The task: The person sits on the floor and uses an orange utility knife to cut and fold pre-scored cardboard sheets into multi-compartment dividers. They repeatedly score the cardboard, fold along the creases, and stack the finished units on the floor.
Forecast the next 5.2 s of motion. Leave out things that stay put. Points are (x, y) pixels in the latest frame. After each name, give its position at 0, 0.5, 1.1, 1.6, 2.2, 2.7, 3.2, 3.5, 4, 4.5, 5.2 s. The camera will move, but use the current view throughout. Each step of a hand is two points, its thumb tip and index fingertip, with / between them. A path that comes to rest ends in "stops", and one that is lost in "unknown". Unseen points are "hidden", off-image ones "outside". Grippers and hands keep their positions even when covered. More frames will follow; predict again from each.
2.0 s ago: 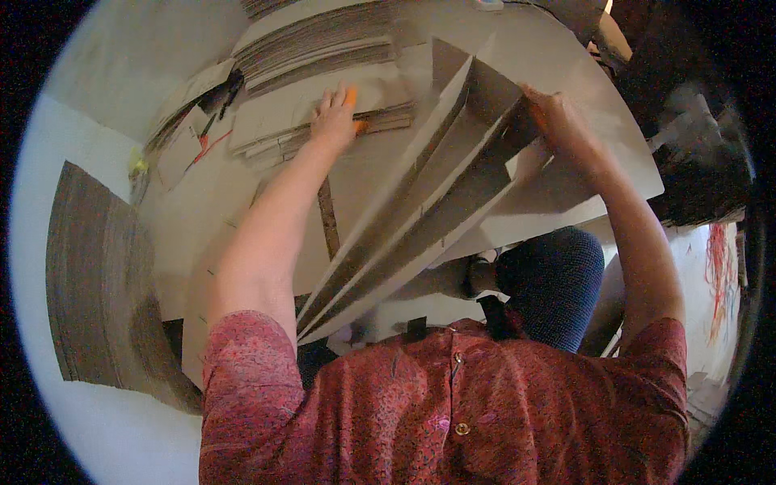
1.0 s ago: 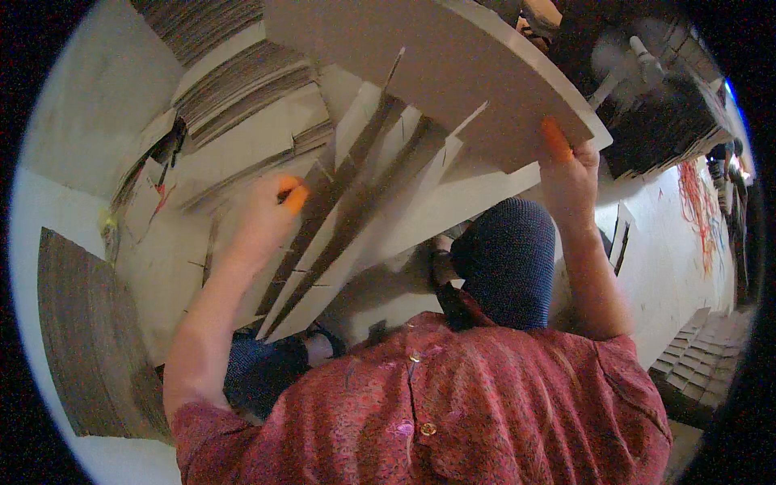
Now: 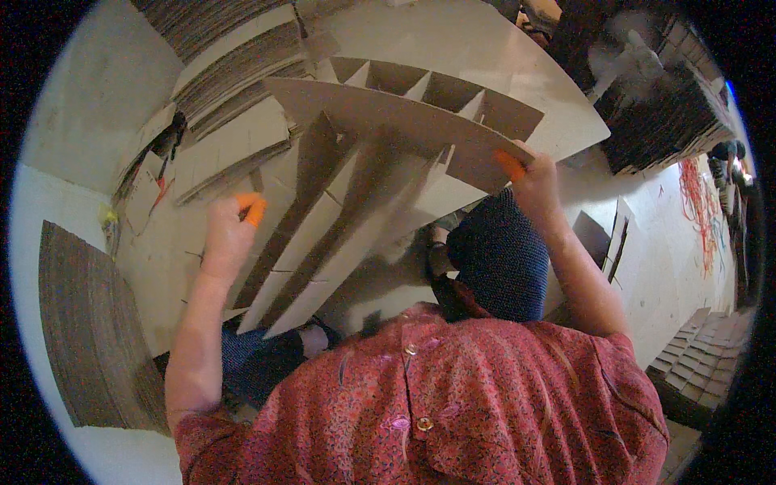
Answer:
cardboard divider grid: (358, 182) (392, 173) (382, 174) (372, 173) (380, 151) (347, 188) (347, 188) (368, 168) (381, 155) (395, 126) (381, 127)
short slotted cardboard strip: (400, 124) (398, 124) (406, 132) (409, 131) (415, 114) (411, 114) (406, 114) (401, 113) (401, 113) (419, 83) (407, 89)
short slotted cardboard strip: (233, 148) (233, 148) (233, 148) (233, 148) (245, 143) (282, 123) (350, 137) (363, 163) (365, 158) (391, 138) (373, 137)
short slotted cardboard strip: hidden hidden hidden hidden hidden (201, 184) (201, 184) (201, 184) (201, 184) (223, 161) (237, 138)
left hand: (261, 204)/(258, 194) (391, 168)/(372, 145) (354, 129)/(332, 126) (329, 128)/(318, 134) (257, 142)/(253, 137) (332, 164)/(339, 137) (257, 101)/(256, 94) (285, 129)/(281, 124) (306, 166)/(305, 139) (262, 153)/(252, 143) (249, 137)/(246, 123)
right hand: (498, 156)/(495, 150) (492, 169)/(486, 161) (496, 184)/(494, 178) (501, 168)/(498, 162) (495, 149)/(493, 139) (446, 104)/(427, 104) (502, 181)/(500, 173) (479, 208)/(475, 199) (468, 209)/(445, 162) (476, 172)/(453, 135) (417, 132)/(409, 112)

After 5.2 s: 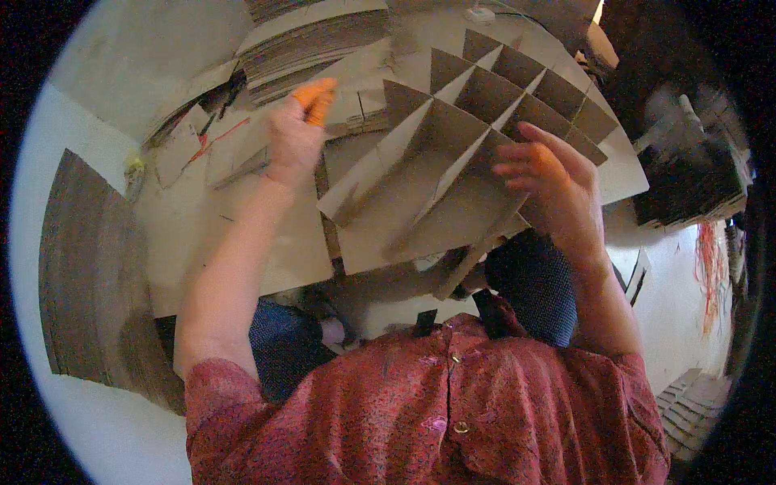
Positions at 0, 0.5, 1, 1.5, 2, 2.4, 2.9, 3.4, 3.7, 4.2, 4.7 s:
cardboard divider grid: (485, 133) (485, 133) (474, 154) (470, 149) (465, 140) (510, 159) (561, 201) (732, 310) (629, 356) (647, 293) (647, 293)
short slotted cardboard strip: (521, 103) (521, 103) (520, 108) (519, 109) (521, 109) (525, 121) hidden hidden hidden hidden hidden
short slotted cardboard strip: (485, 143) (482, 148) (480, 152) (477, 149) (483, 148) (486, 169) hidden hidden hidden hidden hidden
short slotted cardboard strip: (321, 103) (463, 159) (437, 189) (423, 193) (393, 177) (470, 243) hidden hidden hidden hidden hidden
left hand: (333, 106)/(332, 91) (323, 97)/(305, 74) (340, 134)/(335, 127) (310, 190)/(288, 161) (345, 203)/(345, 190) (324, 210)/(341, 182) (441, 272)/(449, 237) (400, 284)/(408, 276) (387, 275)/(393, 262) (300, 138)/(298, 122) (307, 123)/(310, 113)
right hand: (534, 151)/(522, 128) (569, 232)/(569, 220) (531, 255)/(525, 248) (533, 267)/(542, 235) (460, 203)/(436, 161) (541, 162)/(572, 143) (540, 233)/(539, 207) (672, 363)/(698, 345) (570, 390)/(588, 380) (579, 342)/(594, 332) (541, 252)/(546, 242)

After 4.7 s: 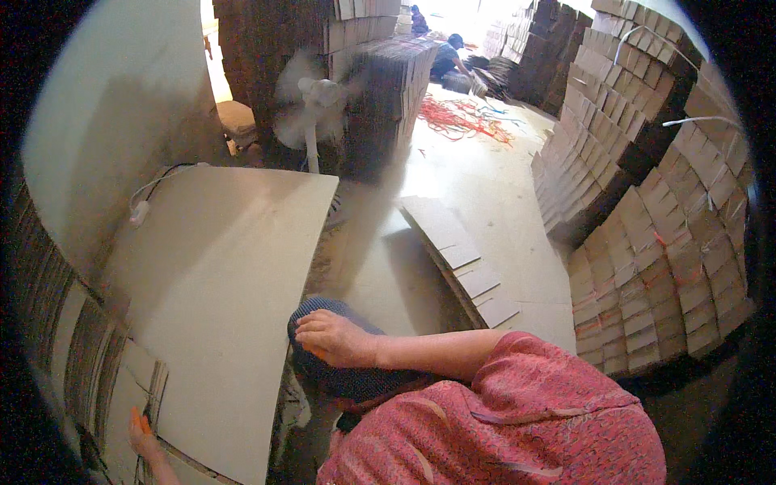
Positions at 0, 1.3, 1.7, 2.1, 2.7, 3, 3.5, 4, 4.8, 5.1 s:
short slotted cardboard strip: (131, 406) (131, 406) (131, 406) (131, 406) (131, 406) (131, 406) (131, 406) (131, 406) (152, 443) (198, 467)
left hand: (141, 418)/(135, 408) (149, 424)/(142, 411) (150, 424)/(142, 413) (147, 422)/(140, 410) (147, 423)/(138, 411) (148, 423)/(139, 412) (143, 422)/(137, 416) (142, 422)/(137, 419) (177, 459)/(170, 439) (262, 479)/(244, 469)
right hand: (308, 348)/(302, 340) (308, 370)/(306, 353) (309, 371)/(307, 355) (309, 372)/(308, 356) (308, 372)/(309, 356) (307, 371)/(307, 355) (310, 373)/(308, 358) (308, 373)/(306, 357) (293, 379)/(289, 365) (242, 419)/(246, 424)

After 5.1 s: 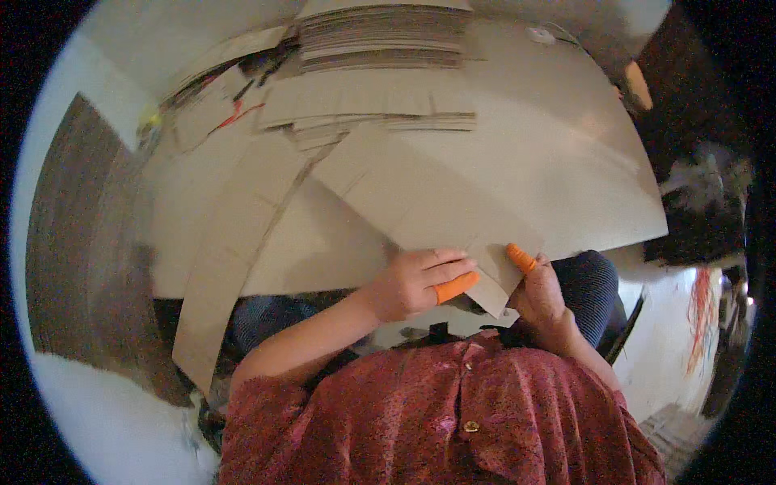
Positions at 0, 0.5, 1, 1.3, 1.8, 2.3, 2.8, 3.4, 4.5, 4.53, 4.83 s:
short slotted cardboard strip: (418, 206) (463, 203) (432, 173) (447, 193) (448, 208) (429, 196) (469, 173) (483, 192) (505, 166) (502, 154) (518, 151)
long slotted cardboard strip: (230, 249) (219, 249) (367, 344) (423, 339) (446, 307) (434, 336) (461, 363) (484, 339) (518, 288) (517, 281) (522, 294)
long slotted cardboard strip: hidden hidden (266, 286) (266, 286) (266, 286) (238, 243) (402, 394) (486, 367) (555, 268) (554, 252) (552, 277)
long slotted cardboard strip: hidden hidden hidden hidden hidden hidden (250, 230) (250, 230) (271, 218) (279, 208) (378, 243)
left hand: (449, 286)/(463, 265) (250, 227)/(241, 228) (407, 255)/(395, 253) (468, 272)/(455, 271) (354, 233)/(333, 203) (259, 230)/(246, 228) (408, 231)/(400, 221) (455, 233)/(447, 230) (307, 161)/(293, 162) (327, 147)/(313, 147) (428, 152)/(411, 158)
right hand: (516, 243)/(501, 246) (531, 274)/(526, 274) (525, 262)/(520, 265) (534, 266)/(530, 269) (534, 263)/(541, 225) (507, 240)/(492, 208) (554, 259)/(544, 224) (555, 262)/(543, 222) (554, 231)/(552, 188) (557, 224)/(557, 181) (572, 225)/(570, 181)

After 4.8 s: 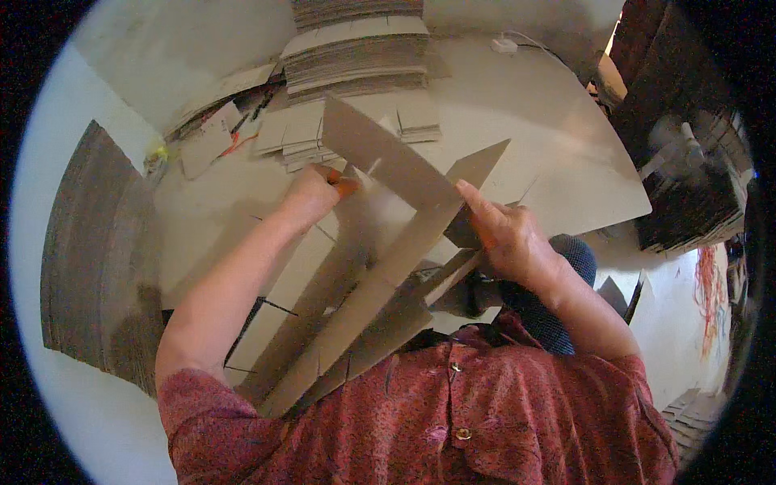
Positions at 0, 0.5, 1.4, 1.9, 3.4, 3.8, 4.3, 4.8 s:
short slotted cardboard strip: (406, 170) (421, 185) (504, 136) (536, 121) (547, 141) stops
long slotted cardboard strip: (424, 301) (434, 303) (444, 232) (485, 210) (492, 208) stops
long slotted cardboard strip: (382, 279) (400, 278) (435, 201) (486, 171) (500, 167) stops
long slotted cardboard strip: (303, 267) (334, 269) (416, 176) (470, 140) (476, 134) stops
left hand: (353, 185)/(344, 192) (376, 199)/(364, 203) (348, 149)/(349, 125) (325, 155)/(328, 142) unknown
right hand: (483, 227)/(462, 185) (493, 227)/(472, 190) (520, 143)/(510, 134) (552, 162)/(573, 134) (697, 346)/(661, 367) (680, 379)/(643, 408) (674, 391)/(645, 404) (656, 398)/(612, 410)

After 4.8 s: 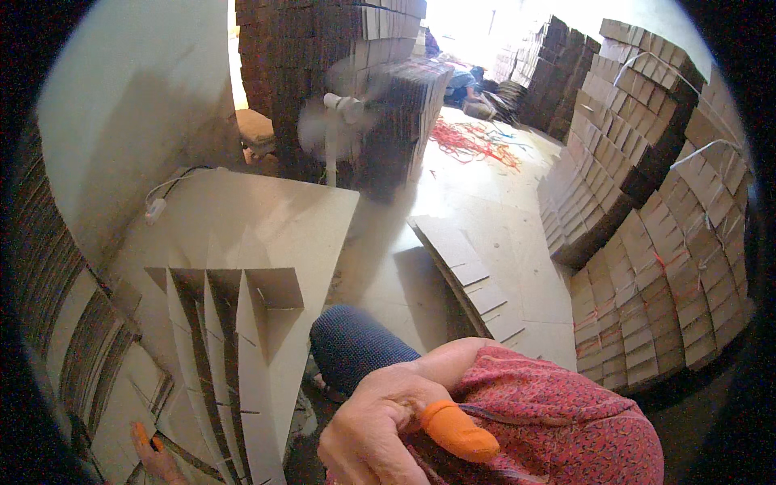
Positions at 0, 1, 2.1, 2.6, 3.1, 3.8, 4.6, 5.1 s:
long slotted cardboard strip: (188, 358) (188, 358) (188, 358) (192, 423) (189, 436) (179, 424) (182, 414) (180, 412)
short slotted cardboard strip: (130, 410) (129, 408) (217, 270) (203, 294) (192, 313) (203, 312) (218, 315) (218, 321)
left hand: (148, 435)/(137, 421) (145, 431)/(140, 420) (200, 430)/(172, 415) (197, 436)/(191, 431) (186, 450)/(180, 445) (180, 406)/(166, 395) (186, 355)/(174, 359) (170, 356)/(163, 360)
right hand: (473, 443)/outside (320, 343)/(296, 363) (331, 271)/(314, 261) (295, 283)/(287, 278) (284, 285)/(278, 285) (282, 292)/(278, 292) (297, 303)/(297, 302) (290, 308)/(286, 305)

